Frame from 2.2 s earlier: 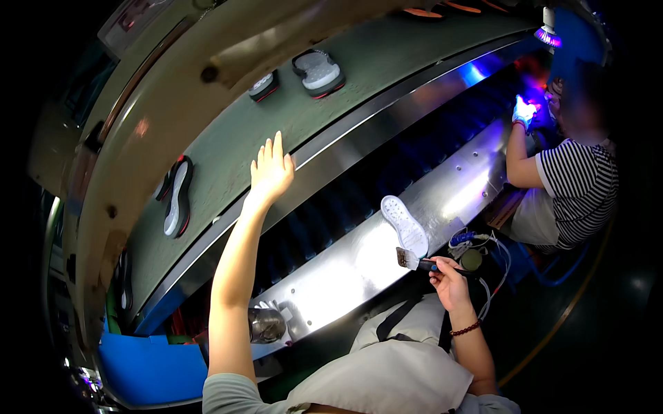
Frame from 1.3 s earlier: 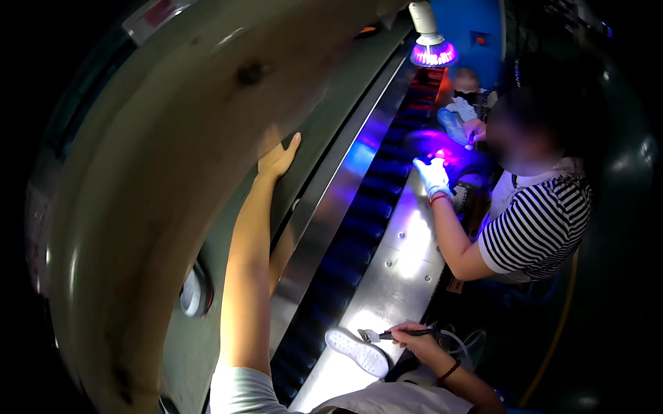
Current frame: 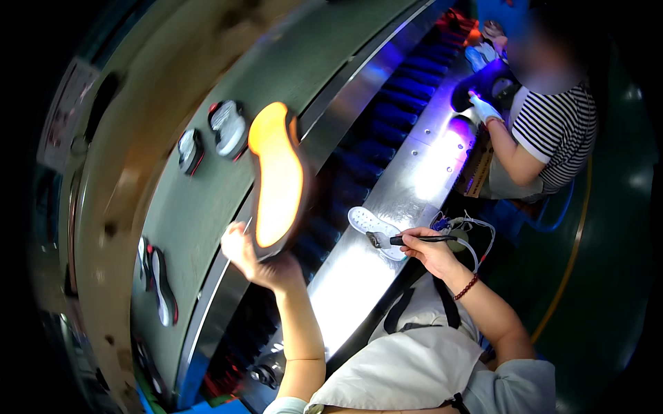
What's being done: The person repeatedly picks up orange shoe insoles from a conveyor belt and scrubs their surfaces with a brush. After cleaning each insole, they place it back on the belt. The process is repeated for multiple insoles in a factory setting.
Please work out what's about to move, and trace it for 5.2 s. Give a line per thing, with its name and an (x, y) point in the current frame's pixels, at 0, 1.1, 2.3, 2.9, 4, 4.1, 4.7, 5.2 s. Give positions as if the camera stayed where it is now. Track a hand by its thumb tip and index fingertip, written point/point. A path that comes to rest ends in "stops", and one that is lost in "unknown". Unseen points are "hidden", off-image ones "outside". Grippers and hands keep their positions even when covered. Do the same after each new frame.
black-handled brush with hose: (406, 240) (343, 268) (327, 247) (357, 267) (408, 281) (400, 257) (378, 309) (373, 278)
orange sole with black rim: (278, 181) (292, 339) (306, 310) (267, 321) (241, 302) (238, 303) (223, 271) (219, 273)
left hand: (239, 242)/(241, 230) (280, 312)/(301, 273) (287, 291)/(312, 249) (262, 309)/(287, 251) (225, 300)/(250, 239) (222, 296)/(245, 233) (283, 299)/(294, 258) (278, 290)/(285, 259)
right hand: (406, 239)/(403, 235) (346, 267)/(336, 260) (322, 256)/(314, 251) (355, 279)/(344, 273) (417, 286)/(399, 283) (409, 262)/(394, 258) (380, 315)/(366, 310) (380, 287)/(366, 284)

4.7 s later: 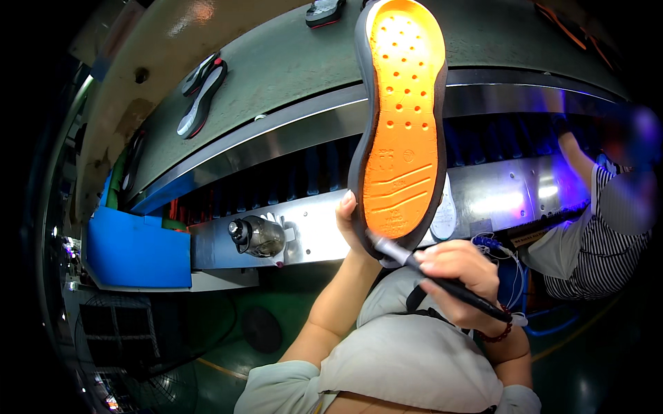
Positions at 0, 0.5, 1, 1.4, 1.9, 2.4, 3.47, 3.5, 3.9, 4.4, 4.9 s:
black-handled brush with hose: (435, 274) (453, 246) (457, 234) (461, 240) (477, 273) (493, 269) (471, 183) (467, 187) (475, 247) (484, 202) (487, 255)
orange sole with black rim: (402, 129) (415, 127) (431, 129) (463, 153) (462, 217) (448, 226) (442, 222) (442, 222) (422, 215) (438, 215) (403, 172)
left hand: (349, 193)/(387, 166) (354, 180)/(385, 160) (352, 176)/(385, 155) (387, 171)/(428, 164) (417, 198)/(441, 203) (397, 207)/(417, 208) (398, 190)/(444, 188) (401, 190)/(444, 187) (376, 185)/(424, 180) (377, 179)/(440, 172) (339, 162)/(406, 128)
right hand: (428, 280)/(429, 268) (448, 258)/(446, 246) (450, 245)/(449, 230) (453, 254)/(448, 240) (468, 281)/(459, 271) (488, 275)/(480, 272) (463, 180)/(462, 172) (458, 181)/(457, 172) (464, 250)/(460, 239) (476, 206)/(471, 195) (481, 267)/(481, 254)

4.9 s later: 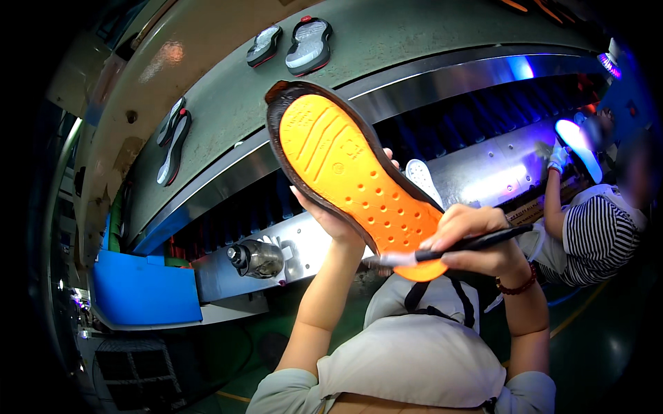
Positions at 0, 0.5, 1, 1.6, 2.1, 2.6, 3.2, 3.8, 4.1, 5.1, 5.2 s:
black-handled brush with hose: (445, 248) (449, 254) (458, 233) (444, 247) (476, 254) (478, 245) (489, 225) (497, 213) (448, 228) (446, 195) (453, 178)
orange sole with black rim: (354, 182) (347, 172) (360, 168) (430, 170) (430, 220) (424, 231) (406, 229) (392, 227) (409, 205) (391, 206) (394, 205)
left hand: (292, 185)/(351, 139) (279, 176)/(334, 125) (285, 166)/(335, 129) (370, 195)/(401, 188) (390, 203)/(407, 210) (381, 219)/(395, 224) (341, 222)/(360, 223) (321, 221)/(344, 221) (358, 208)/(383, 206) (359, 207)/(385, 202) (361, 207)/(386, 201)
right hand: (442, 261)/(437, 249) (443, 265)/(438, 256) (464, 246)/(458, 233) (443, 261)/(433, 248) (471, 266)/(457, 263) (479, 257)/(470, 251) (489, 239)/(482, 230) (495, 224)/(487, 216) (452, 235)/(440, 220) (456, 183)/(441, 190) (459, 169)/(449, 171)

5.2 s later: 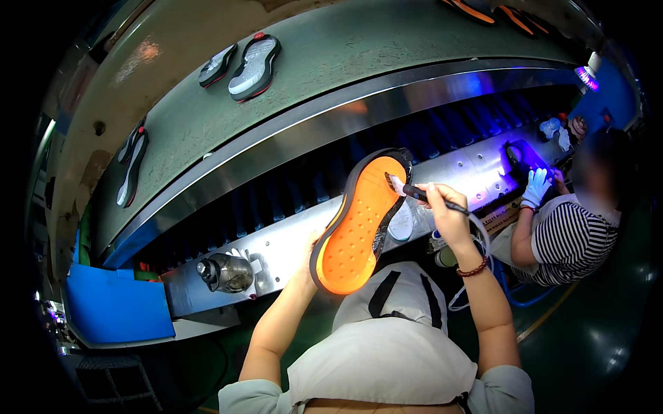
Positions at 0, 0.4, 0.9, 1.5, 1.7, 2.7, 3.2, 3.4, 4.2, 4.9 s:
black-handled brush with hose: (423, 195) (394, 243) (414, 230) (437, 230) (442, 239) (443, 210) (456, 220) (471, 225) (452, 217) (432, 224)
orange sole with black rim: (362, 220) (349, 220) (329, 247) (344, 230) (361, 213) (409, 50) (392, 47) (385, 46) stops
orange sole with black rim: (470, 11) (470, 11) (470, 11) (470, 11) (470, 11) hidden hidden hidden (495, 43) (392, 158)
left hand: (328, 226)/(353, 219) (324, 219)/(349, 217) (310, 255)/(331, 249) (292, 249)/(334, 244) (298, 231)/(334, 225) (418, 41)/(427, 58) (494, 45)/(475, 24) (520, 56)/(502, 41) (478, 72)/(466, 64) (343, 202)/(363, 183)
right hand: (429, 186)/(418, 187) (405, 229)/(389, 240) (434, 223)/(418, 226) (458, 237)/(448, 233) (461, 244)/(451, 240) (463, 208)/(452, 210) (458, 223)/(450, 214) (467, 227)/(466, 219) (450, 217)/(448, 214) (432, 223)/(434, 218)

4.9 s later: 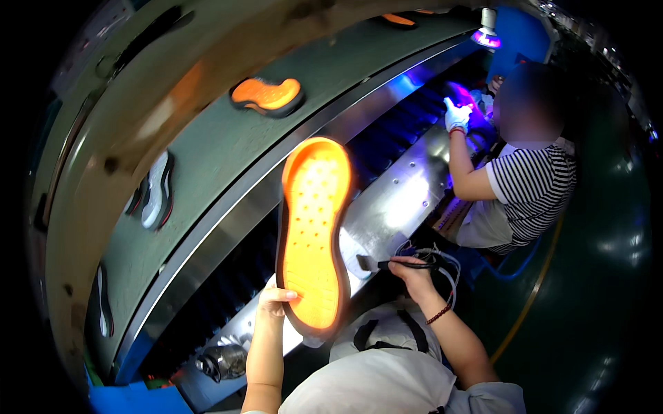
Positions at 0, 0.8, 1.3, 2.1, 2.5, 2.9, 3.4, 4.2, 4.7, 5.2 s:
black-handled brush with hose: (392, 265) (305, 272) (321, 292) (351, 231) (356, 244) (363, 275) (379, 262) (407, 284) (385, 266) (383, 276)
orange sole with black rim: (314, 238) (305, 318) (313, 293) (341, 276) (337, 277) (323, 275) (298, 262) (289, 251) (299, 220) (297, 212)
left hand: (287, 295)/(299, 265) (258, 309)/(293, 281) (268, 294)/(288, 264) (280, 275)/(323, 240) (276, 269)/(324, 237) (260, 274)/(298, 236) (231, 273)/(270, 222) (222, 256)/(250, 219) (256, 288)/(292, 231) (273, 268)/(291, 232)
right hand: (392, 265)/(391, 258) (306, 274)/(300, 266) (306, 295)/(302, 289) (342, 238)/(334, 231) (351, 252)/(342, 244) (359, 285)/(349, 277) (375, 273)/(368, 268) (410, 294)/(399, 288) (396, 261)/(388, 255) (386, 283)/(380, 273)

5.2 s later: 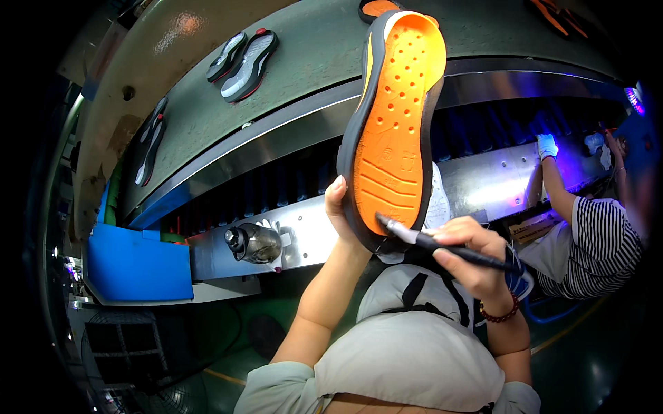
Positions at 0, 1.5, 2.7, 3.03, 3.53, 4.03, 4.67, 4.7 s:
black-handled brush with hose: (440, 246) (460, 254) (501, 224) (469, 185) (445, 213) (477, 170) (489, 192) (490, 214)
orange sole with black rim: (393, 135) (453, 179) (398, 173) (429, 204) (425, 200) (444, 205) (424, 166) (418, 166)
left hand: (340, 178)/(376, 153) (395, 167)/(423, 165) (351, 161)/(401, 154) (398, 175)/(448, 185) (390, 179)/(430, 177) (396, 179)/(463, 183) (376, 160)/(428, 143) (371, 160)/(431, 142)
right hand: (438, 254)/(440, 242) (452, 265)/(444, 258) (498, 240)/(497, 223) (469, 186)/(466, 177) (445, 211)/(446, 203) (471, 176)/(467, 167) (483, 213)/(482, 201) (481, 222)/(480, 210)

